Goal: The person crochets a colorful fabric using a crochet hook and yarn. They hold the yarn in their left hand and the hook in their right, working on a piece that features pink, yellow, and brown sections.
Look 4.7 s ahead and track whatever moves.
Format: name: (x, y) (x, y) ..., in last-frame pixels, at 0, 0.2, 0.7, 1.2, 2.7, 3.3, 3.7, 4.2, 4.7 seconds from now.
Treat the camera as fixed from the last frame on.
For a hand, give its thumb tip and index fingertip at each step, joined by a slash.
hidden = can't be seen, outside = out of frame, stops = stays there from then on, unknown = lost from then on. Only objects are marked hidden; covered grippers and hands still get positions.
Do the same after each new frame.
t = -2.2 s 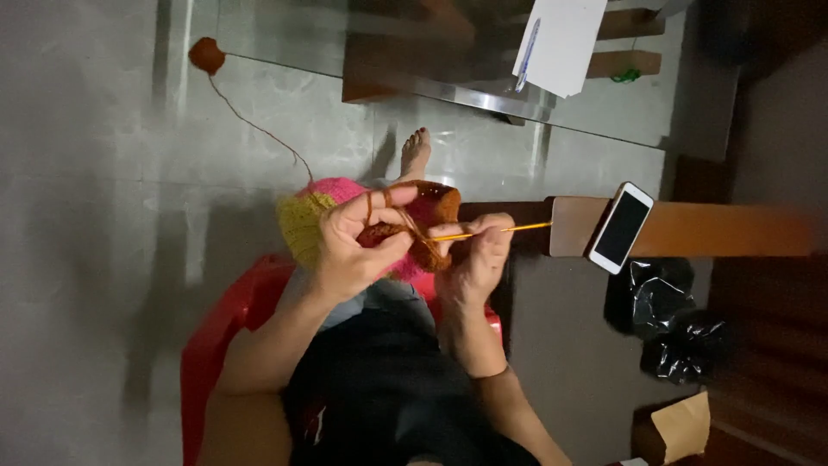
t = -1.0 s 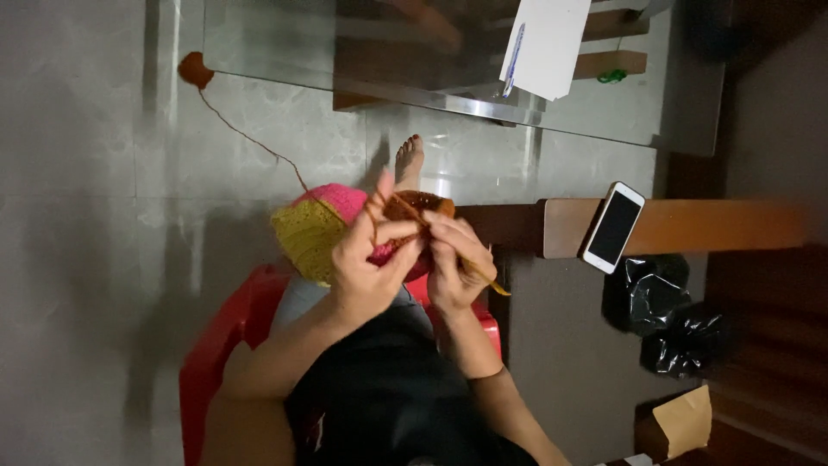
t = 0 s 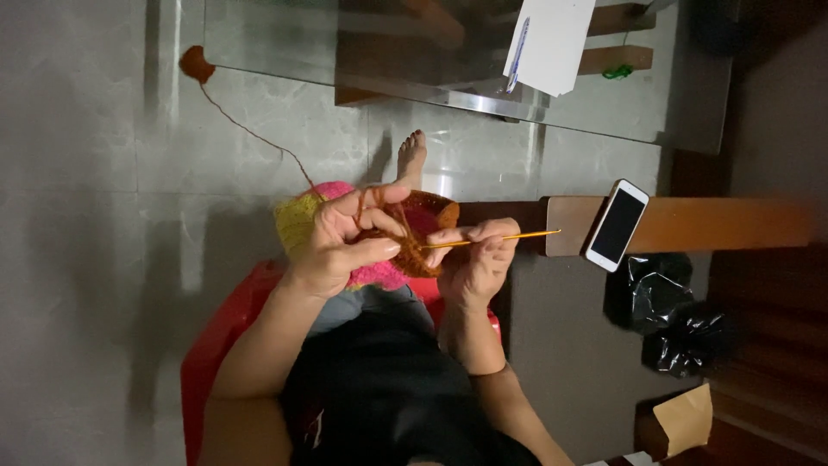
orange crochet hook: (489, 239) (464, 248) (458, 263) (450, 264) (472, 266) (466, 219) (467, 231) (465, 228) (469, 254)
left hand: (401, 252)/(402, 193) (428, 245)/(412, 177) (415, 259)/(413, 196) (419, 247)/(415, 207) (400, 236)/(393, 189) (380, 256)/(395, 208) (378, 245)/(342, 111) (396, 308)/(397, 155) (418, 240)/(381, 165)
right hand: (499, 242)/(478, 236) (446, 240)/(433, 231) (438, 258)/(440, 241) (426, 236)/(420, 220) (461, 271)/(445, 251) (469, 214)/(447, 218) (461, 234)/(447, 229) (472, 223)/(450, 228) (456, 250)/(445, 239)

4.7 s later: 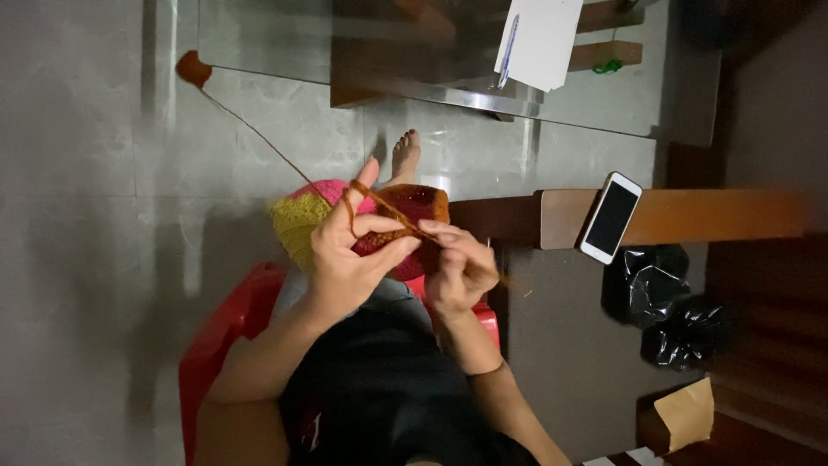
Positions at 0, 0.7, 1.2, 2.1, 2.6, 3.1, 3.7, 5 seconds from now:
orange crochet hook: (463, 254) (485, 239) (461, 231) (481, 255) (465, 245) (465, 222) (462, 236) (450, 244)
pink, yellow and brown crochet piece: (360, 229) (361, 230) (355, 222) (364, 229) (358, 229) (375, 236) (358, 228) (355, 221)
left hand: (412, 241)/(374, 167) (397, 246)/(390, 181) (420, 237)/(403, 185) (402, 241)/(397, 183) (419, 253)/(419, 201) (368, 200)/(334, 220) (426, 247)/(361, 161) (417, 242)/(393, 185)
right hand: (450, 250)/(439, 239) (497, 241)/(472, 238) (452, 224)/(443, 221) (474, 251)/(455, 240) (471, 245)/(450, 240) (474, 213)/(457, 222) (449, 232)/(442, 224) (427, 235)/(425, 216)

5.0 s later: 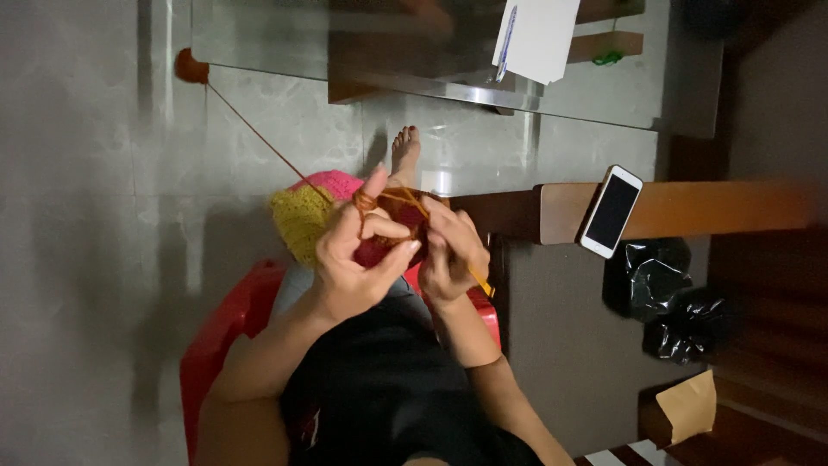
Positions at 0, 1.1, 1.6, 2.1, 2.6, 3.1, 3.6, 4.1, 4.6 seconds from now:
orange crochet hook: (450, 242) (444, 241) (455, 212) (430, 280) (469, 263) (472, 233) (456, 234) (463, 277) (502, 274)
pink, yellow and brown crochet piece: (354, 220) (356, 221) (356, 225) (358, 216) (359, 217) (356, 217) (354, 206) (364, 190) (347, 241)
left hand: (417, 241)/(392, 184) (399, 242)/(371, 185) (388, 242)/(360, 150) (378, 223)/(371, 214) (393, 238)/(380, 176) (402, 260)/(377, 242) (396, 227)/(368, 150) (417, 263)/(396, 147) (405, 295)/(397, 251)
right hand: (427, 234)/(425, 215) (436, 241)/(426, 222) (475, 199)/(452, 205) (400, 267)/(400, 253) (476, 271)/(455, 257) (446, 232)/(431, 234) (441, 226)/(423, 217) (440, 285)/(430, 249) (519, 286)/(486, 266)

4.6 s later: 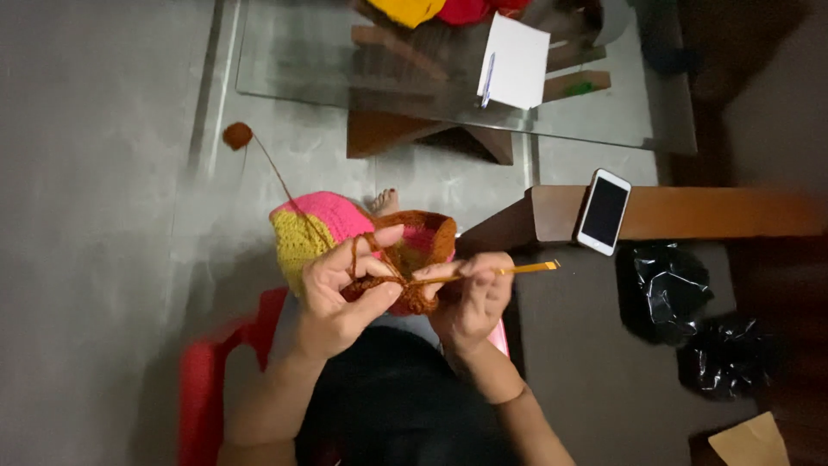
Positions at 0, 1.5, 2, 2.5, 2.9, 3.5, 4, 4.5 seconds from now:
orange crochet hook: (484, 273) (412, 212) (395, 220) (427, 264) (427, 252) (428, 288) (447, 272) (430, 248)
pink, yellow and brown crochet piece: (362, 249) (360, 250) (360, 258) (328, 264) (337, 264) (338, 265) (336, 265) (328, 260)
left hand: (406, 285)/(399, 251) (370, 230)/(372, 225) (340, 238)/(342, 240) (383, 267)/(380, 275) (375, 276)/(336, 205) (376, 287)/(354, 220) (358, 292)/(363, 240) (379, 279)/(367, 230)

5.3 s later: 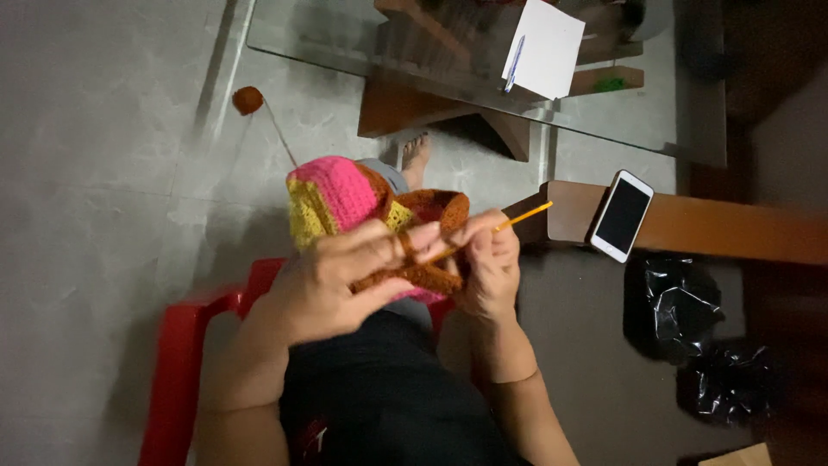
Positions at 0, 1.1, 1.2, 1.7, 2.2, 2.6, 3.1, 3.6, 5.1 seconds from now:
orange crochet hook: (489, 232) (444, 250) (453, 239) (469, 209) (455, 240) (450, 258) (468, 230) (476, 228) (480, 225)
left hand: (412, 292)/(422, 258) (415, 243)/(397, 174) (425, 247)/(409, 172) (393, 236)/(386, 189) (394, 232)/(381, 196) (399, 233)/(394, 192) (405, 229)/(394, 203) (351, 204)/(353, 211) (401, 232)/(385, 169)
right hand: (480, 230)/(463, 242) (419, 230)/(412, 219) (437, 235)/(427, 218) (479, 200)/(454, 206) (465, 247)/(451, 254) (414, 257)/(415, 233) (454, 226)/(433, 221) (470, 224)/(446, 237) (488, 222)/(464, 218)

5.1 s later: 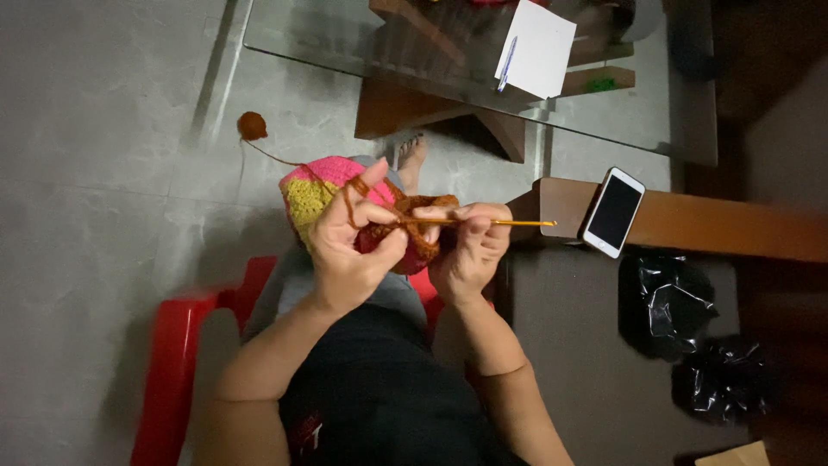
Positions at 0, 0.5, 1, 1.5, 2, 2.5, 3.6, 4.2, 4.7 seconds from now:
orange crochet hook: (479, 223) (467, 236) (451, 238) (451, 218) (475, 206) (461, 210) (442, 238) (470, 194) (463, 239)
pink, yellow and brown crochet piece: (362, 212) (359, 218) (361, 216) (356, 219) (362, 225) (358, 222) (361, 233) (364, 233) (361, 223)
left hand: (402, 230)/(385, 169) (424, 232)/(385, 146) (422, 237)/(392, 170) (420, 239)/(387, 156) (404, 250)/(386, 157) (400, 256)/(408, 176) (417, 246)/(394, 164) (403, 241)/(398, 179) (386, 225)/(384, 181)
right hand: (487, 219)/(463, 216) (449, 231)/(433, 219) (419, 231)/(415, 233) (447, 215)/(436, 210) (479, 203)/(460, 205) (474, 199)/(459, 205) (417, 243)/(421, 223) (479, 184)/(464, 191) (457, 237)/(439, 242)

